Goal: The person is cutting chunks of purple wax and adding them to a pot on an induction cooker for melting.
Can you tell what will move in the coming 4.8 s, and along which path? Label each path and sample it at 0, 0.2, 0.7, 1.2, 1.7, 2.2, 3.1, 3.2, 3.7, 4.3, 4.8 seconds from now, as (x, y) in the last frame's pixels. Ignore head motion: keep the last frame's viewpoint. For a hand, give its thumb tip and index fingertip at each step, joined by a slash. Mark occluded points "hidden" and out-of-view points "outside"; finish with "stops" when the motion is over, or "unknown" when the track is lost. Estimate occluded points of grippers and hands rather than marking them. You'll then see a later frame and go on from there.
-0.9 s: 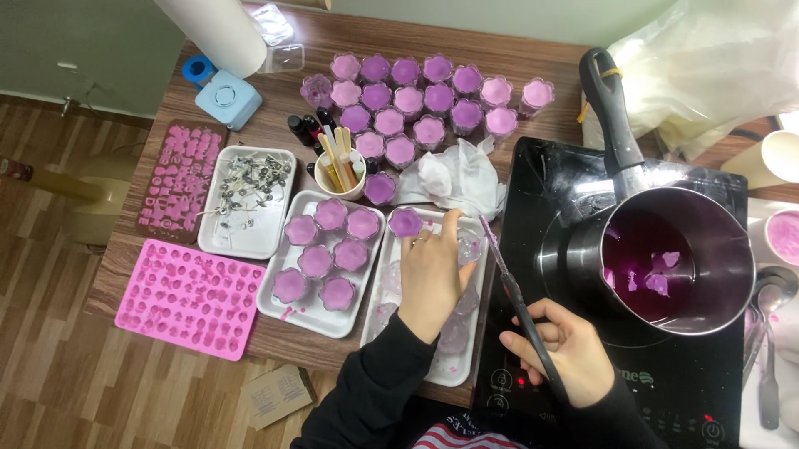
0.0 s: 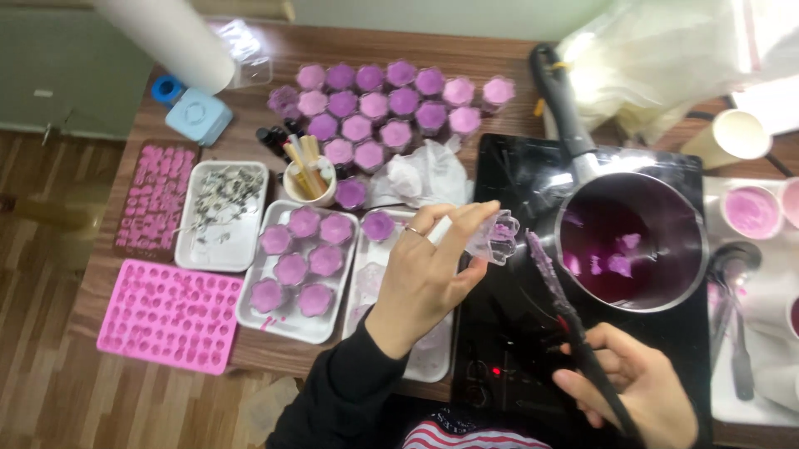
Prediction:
black-handled scissors: (572, 327) (609, 327) (654, 303) (674, 315) (681, 315) (672, 309) (670, 310) (672, 312) (678, 309) (699, 312) (673, 318)
clear flower-shaped plastic cup: (494, 236) (554, 234) (666, 241) (688, 238) (674, 232) (669, 239) (646, 263) (644, 263) (650, 269) (647, 246) (591, 260)
left hand: (479, 255)/(493, 202) (530, 254)/(567, 206) (649, 249)/(703, 232) (664, 246)/(727, 227) (645, 238)/(713, 214) (649, 239)/(704, 221) (625, 288)/(694, 247) (619, 284)/(689, 251) (627, 284)/(697, 258) (628, 265)/(687, 228) (599, 280)/(595, 218)
right hand: (561, 380)/(569, 355) (607, 392)/(615, 369) (656, 363)/(655, 356) (678, 375)/(668, 368) (689, 371)/(666, 366) (681, 364)/(658, 365) (733, 373)/(732, 338) (735, 375)/(735, 341) (746, 373)/(744, 332) (753, 375)/(761, 339) (656, 364)/(657, 339)

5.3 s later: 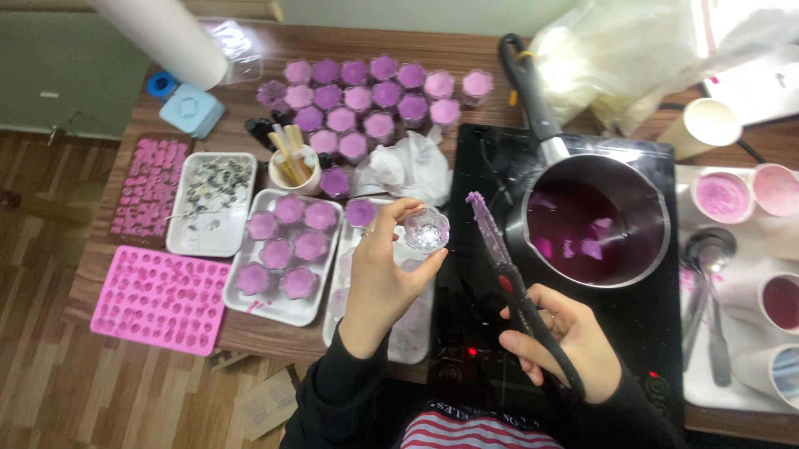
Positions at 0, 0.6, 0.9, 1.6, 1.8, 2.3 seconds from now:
black-handled scissors: (512, 282) (473, 273) (474, 273) (461, 279) (457, 279) (454, 277)
left hand: (442, 250)/(414, 203) (428, 247)/(409, 207) (432, 250)/(410, 212) (358, 241)/(341, 203) (366, 229)/(348, 190) (388, 225)/(364, 187)
right hand: (504, 338)/(505, 319) (470, 323)/(473, 311) (471, 320)/(474, 309) (457, 322)/(464, 316) stops

